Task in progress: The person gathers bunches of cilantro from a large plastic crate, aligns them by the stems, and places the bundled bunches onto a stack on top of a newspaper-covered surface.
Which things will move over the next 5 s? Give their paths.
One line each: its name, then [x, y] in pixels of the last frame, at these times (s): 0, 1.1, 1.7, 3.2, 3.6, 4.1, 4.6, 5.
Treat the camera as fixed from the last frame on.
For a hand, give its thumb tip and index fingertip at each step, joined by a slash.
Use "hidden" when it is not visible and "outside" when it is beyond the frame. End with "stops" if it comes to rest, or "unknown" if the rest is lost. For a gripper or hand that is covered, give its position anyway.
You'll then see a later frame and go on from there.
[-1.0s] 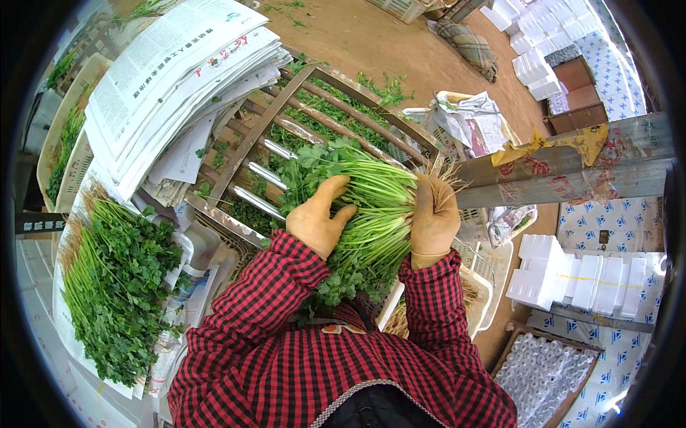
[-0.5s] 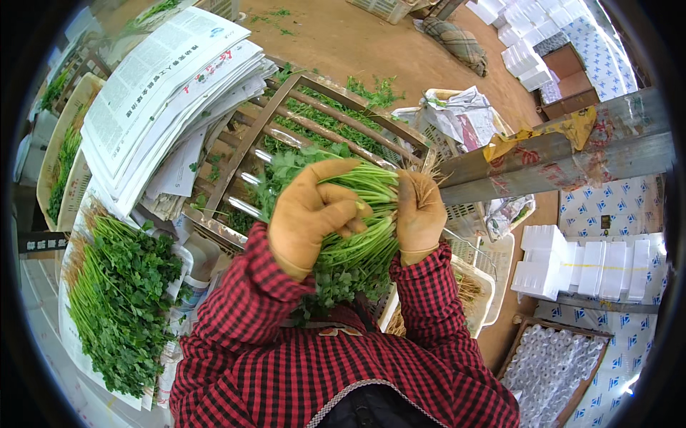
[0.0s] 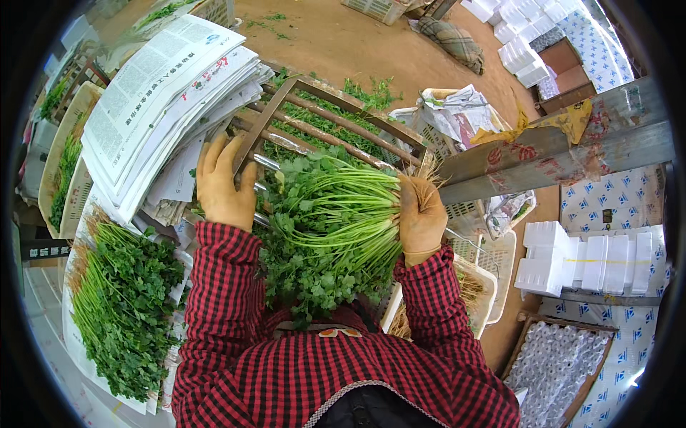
bunch of cilantro with roots: [341, 219] [371, 227] [350, 220] [336, 216] [346, 216] [354, 201] [347, 204] [246, 305]
left hand: [246, 165]/[236, 139] [338, 190]/[319, 95] [332, 214]/[307, 175] [281, 174]/[281, 146] [345, 230]/[327, 192] [356, 215]/[331, 181] [344, 213]/[318, 183] [254, 324]/[210, 282]
right hand: [404, 183]/[404, 180] [380, 129]/[381, 140] [364, 138]/[375, 122] [389, 210]/[400, 197] [355, 219]/[370, 196] [363, 204]/[372, 181] [353, 197]/[359, 181] [256, 313]/[266, 274]

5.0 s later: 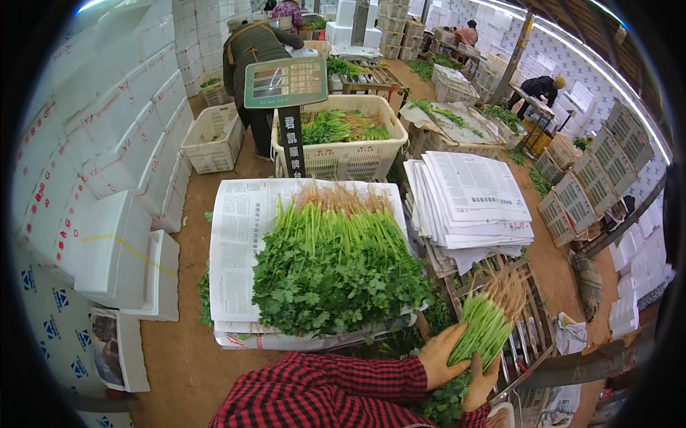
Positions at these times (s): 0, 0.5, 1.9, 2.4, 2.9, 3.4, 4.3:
bunch of cilantro with roots: [472, 348] [266, 253] [269, 263] [271, 262] [266, 257] [245, 261] [245, 261]
left hand: [465, 361]/[463, 321] [256, 270]/[231, 232] [281, 264]/[291, 236] [286, 267]/[295, 244] [283, 255]/[294, 235] [185, 257]/[198, 232] [228, 329]/[233, 290]
right hand: [480, 354]/[494, 339] [263, 267]/[296, 223] [280, 256]/[306, 235] [271, 315]/[285, 296] [248, 357]/[260, 338] [308, 375]/[323, 369] [346, 371]/[353, 367]

